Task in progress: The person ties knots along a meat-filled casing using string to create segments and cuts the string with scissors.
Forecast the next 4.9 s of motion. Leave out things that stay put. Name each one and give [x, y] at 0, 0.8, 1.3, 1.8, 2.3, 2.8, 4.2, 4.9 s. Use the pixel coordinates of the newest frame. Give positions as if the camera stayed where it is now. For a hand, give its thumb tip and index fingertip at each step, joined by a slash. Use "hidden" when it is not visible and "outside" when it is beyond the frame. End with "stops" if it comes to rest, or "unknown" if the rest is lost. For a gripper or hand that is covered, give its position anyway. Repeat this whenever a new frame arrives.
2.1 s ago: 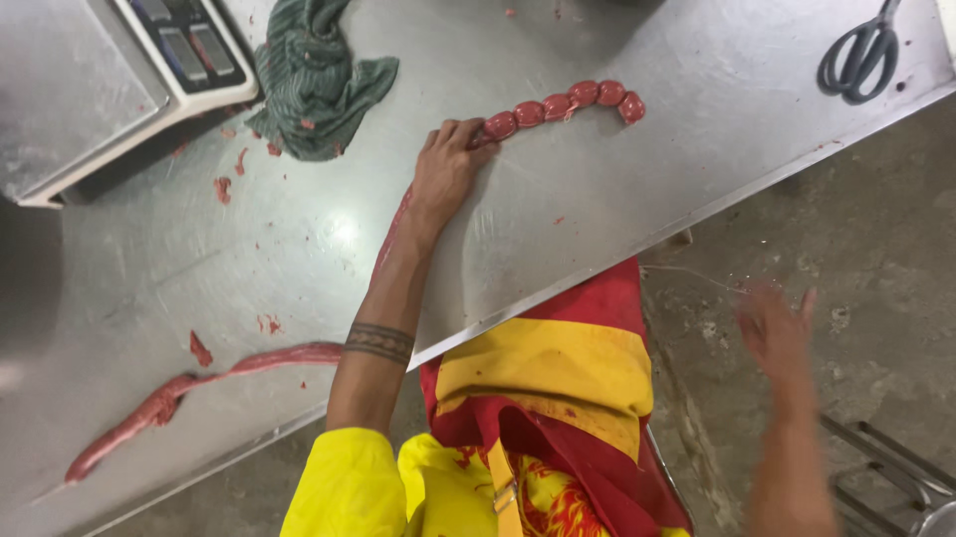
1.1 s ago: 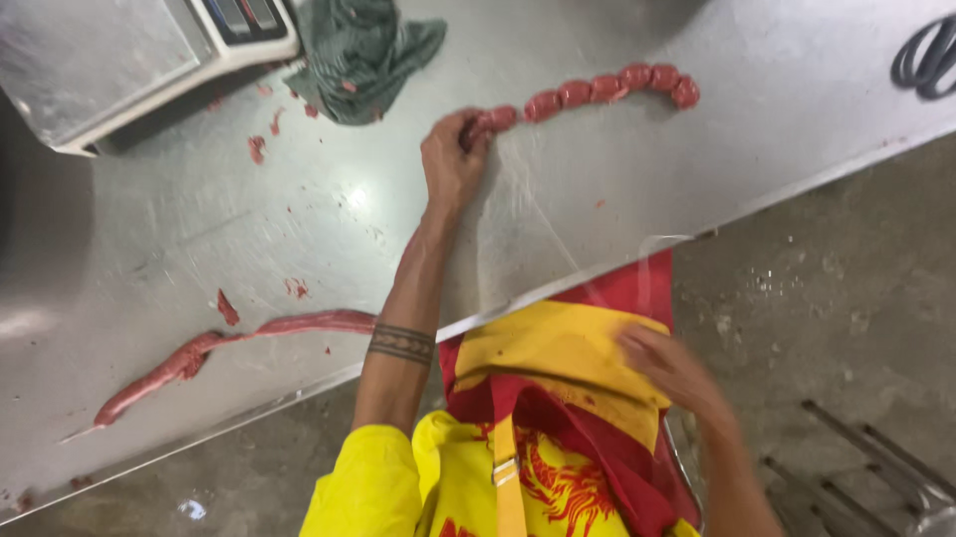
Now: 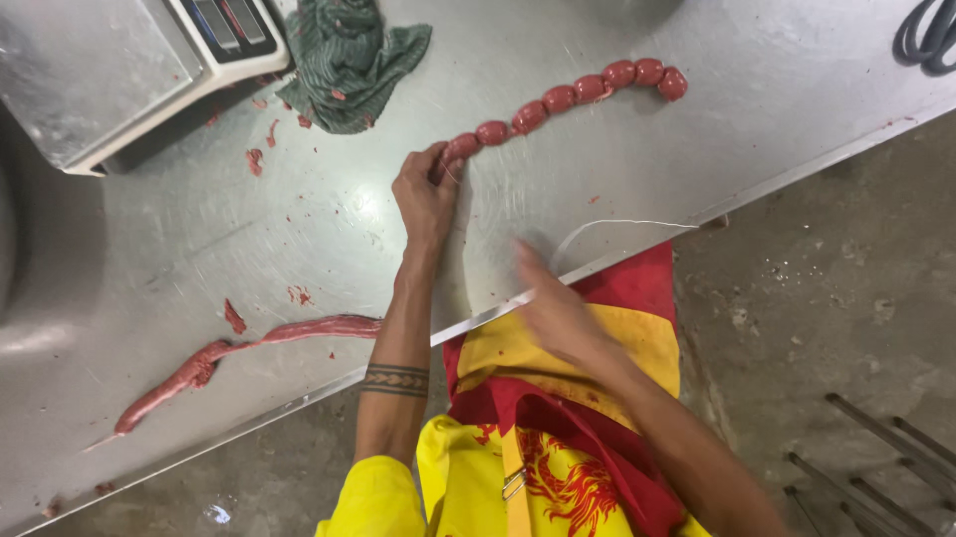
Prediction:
meat-filled sausage casing: [451, 155] [481, 171] [444, 158] [452, 165] [421, 162] [454, 174] [414, 200] [414, 243]
white string: [612, 222] [662, 232] [685, 368] [776, 161] [688, 291] [650, 212] [607, 225] [639, 175]
left hand: [453, 156]/[442, 136] [480, 191]/[498, 178] [455, 171]/[464, 169] [451, 185]/[473, 150] [432, 178]/[447, 161] [446, 193]/[420, 154] [415, 212]/[402, 196] [421, 260]/[390, 220]
right hand: [529, 318]/[532, 270] [843, 219]/[859, 182] [816, 443]/[808, 419] [761, 91]/[809, 36] outside [476, 195]/[470, 160] [621, 363]/[606, 325] [784, 112]/[796, 97]

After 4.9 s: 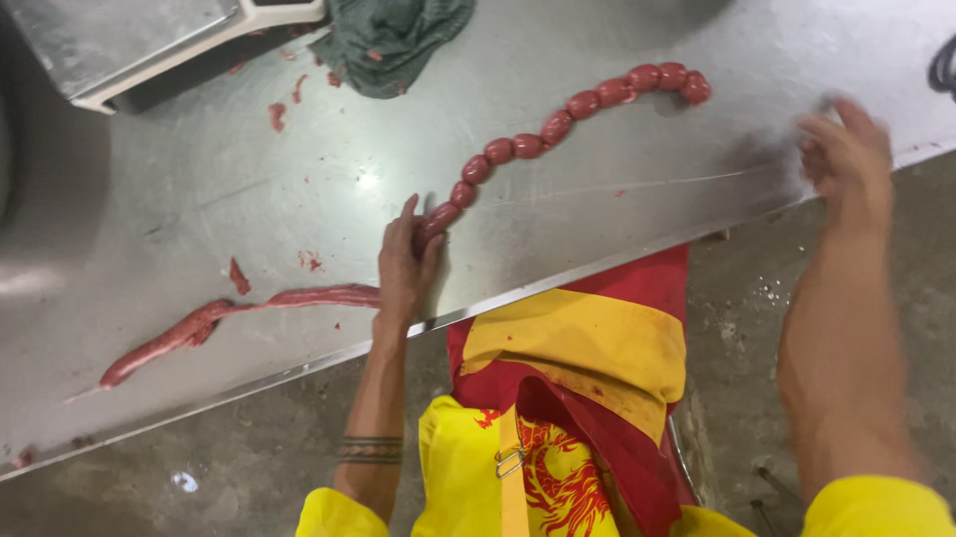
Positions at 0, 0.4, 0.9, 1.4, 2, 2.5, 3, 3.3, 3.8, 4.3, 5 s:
meat-filled sausage casing: [438, 221] [432, 198] [479, 193] [427, 195] [432, 207] [455, 213] [427, 218] [478, 127] [514, 106] [499, 125] [507, 136]
white string: [657, 183] [515, 259] [660, 319] [630, 299] [652, 298] [779, 352] [630, 273] [674, 224] [717, 367] [673, 189] [611, 358]
left hand: [442, 239]/[417, 194] [428, 212]/[419, 194] [481, 217]/[494, 196] [427, 209]/[423, 203] [422, 216]/[409, 210] [480, 234]/[476, 222] [383, 309]/[365, 300] [364, 204]/[343, 204] [502, 138]/[523, 129] [497, 137]/[484, 96] [494, 155]/[514, 129]
right hand: [808, 136]/[819, 124] [559, 353]/[552, 285] [778, 424]/[759, 398] [807, 381]/[791, 365] [830, 361]/[827, 348] [862, 380]/[870, 367] [637, 131]/[669, 72] [743, 83]/[770, 53] [772, 402]/[758, 403] [770, 139]/[814, 105] [766, 527]/[761, 490]

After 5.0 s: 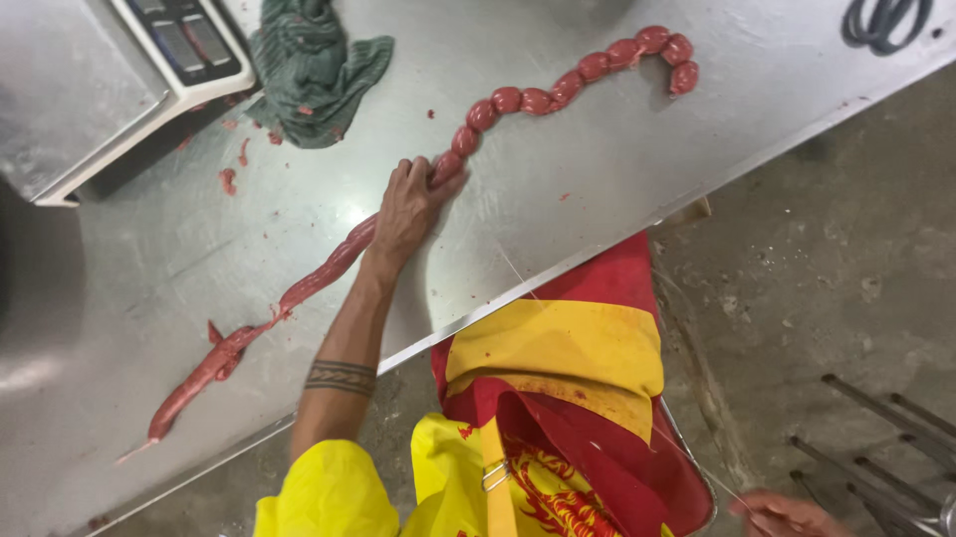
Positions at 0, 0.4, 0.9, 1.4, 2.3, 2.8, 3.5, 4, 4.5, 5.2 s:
meat-filled sausage casing: [445, 169] [407, 201] [418, 187] [384, 244] [559, 142] [451, 173] [428, 193] [453, 230] [437, 232] [437, 207]
white string: [597, 358] [634, 198] [551, 252] [524, 203] [559, 199] [580, 213] [533, 273] [591, 297] [518, 263] [562, 243]
left hand: [437, 188]/[449, 161] [412, 222]/[395, 167] [426, 198]/[394, 163] [492, 165]/[507, 121] [550, 152]/[562, 136] [476, 28]/[482, 43] [429, 198]/[418, 186] [460, 248]/[442, 217] [439, 235]/[422, 218] [436, 217]/[425, 200]
right hand: [772, 506]/[761, 468] [808, 203]/[839, 182] [474, 269]/[454, 215] [564, 219]/[555, 187] [575, 145]/[568, 158] [506, 140]/[513, 128] [567, 308]/[573, 274] [735, 369]/[720, 356] [570, 288]/[571, 263] [442, 228]/[451, 219]

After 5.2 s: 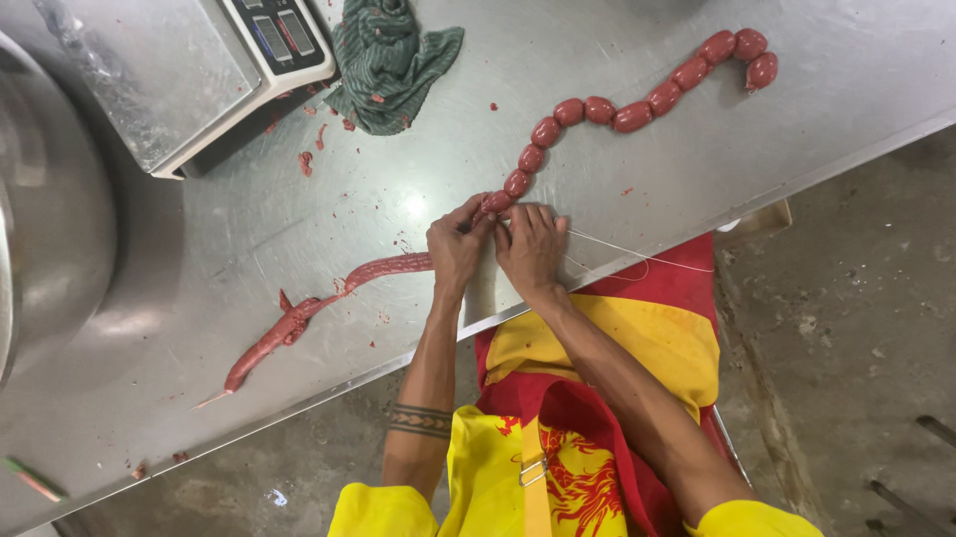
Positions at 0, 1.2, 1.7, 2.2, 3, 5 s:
meat-filled sausage casing: [493, 204] [473, 201] [445, 142] [467, 196] [459, 199] [466, 218]
white string: [620, 251] [636, 293] [720, 348] [695, 179] [721, 321] [657, 189]
left hand: [491, 214]/[482, 197] [483, 215]/[474, 208] [444, 151]/[441, 162] [470, 222]/[467, 227] [442, 223]/[445, 212] [452, 228]/[450, 228]
right hand: [496, 226]/[506, 218] [753, 144]/[821, 97] [819, 448]/[815, 435] [802, 144]/[850, 125] outside unknown

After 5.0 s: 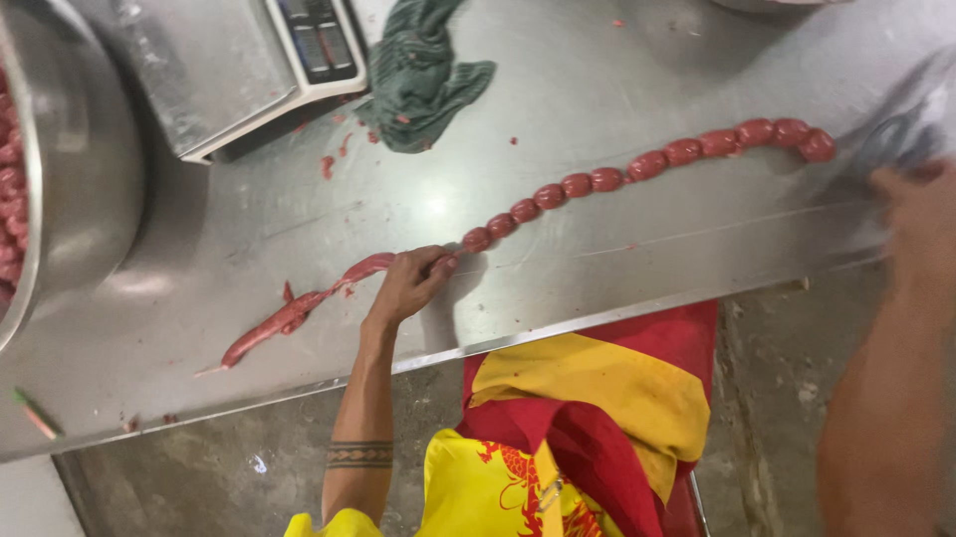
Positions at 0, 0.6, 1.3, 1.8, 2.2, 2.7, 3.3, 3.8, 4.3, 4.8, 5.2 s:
meat-filled sausage casing: [472, 242] [374, 275] [369, 293] [369, 293] [463, 297] [441, 250] [450, 232] [472, 235] [468, 252] stops
chain of tied sausage links: hidden [616, 175] [550, 201] outside hidden hidden hidden hidden hidden hidden hidden
white string: [672, 236] [672, 236] [672, 236] [672, 236] [672, 236] [629, 296] [613, 298] [684, 286] [580, 305] [673, 300] [637, 308]
black scissors: hidden [473, 311] hidden hidden hidden outside stops
left hand: [449, 264]/[447, 262] [436, 270]/[432, 272] [517, 202]/[513, 180] [181, 326]/[157, 300] [414, 347]/[412, 344] [534, 228]/[528, 189] [574, 281]/[567, 272] [563, 281]/[569, 280] [562, 320]/[570, 308] [567, 304]/[567, 302] [572, 282]/[597, 269]

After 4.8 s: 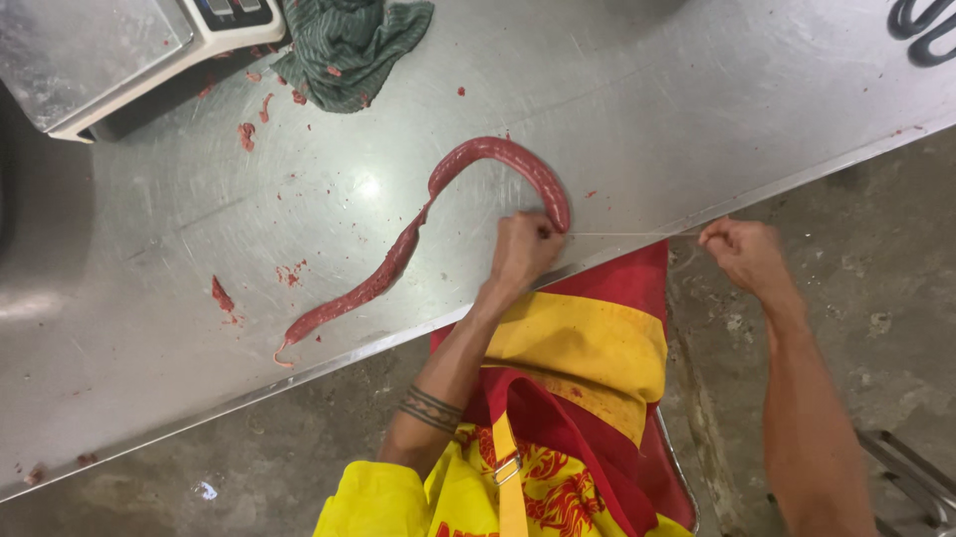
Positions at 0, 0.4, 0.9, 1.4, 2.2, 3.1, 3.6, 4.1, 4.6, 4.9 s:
meat-filled sausage casing: [433, 188] [432, 190] [434, 199] [384, 268] [437, 198] [433, 225] [368, 272] [416, 226] [373, 261] [408, 233]
white string: [635, 234] [624, 233] [697, 204] [708, 116] [662, 264] [609, 250] [640, 282] [630, 243] [642, 287] [667, 284]
left hand: [549, 228]/[548, 227] [557, 200]/[585, 181] [593, 116]/[591, 78] [565, 137]/[582, 61] [550, 133]/[584, 107] [530, 128]/[525, 102] [513, 140]/[552, 117] [531, 128]/[521, 107] [530, 143]/[542, 134] [534, 147]/[549, 137]
right hand: [713, 240]/[706, 235] [652, 233]/[658, 158] [800, 302]/[785, 287] [808, 108]/[837, 60] [751, 410]/[743, 391] [526, 211]/[548, 146] [771, 398]/[759, 383] [744, 365]/[731, 350] [737, 430]/[726, 414] [774, 392]/[787, 380]

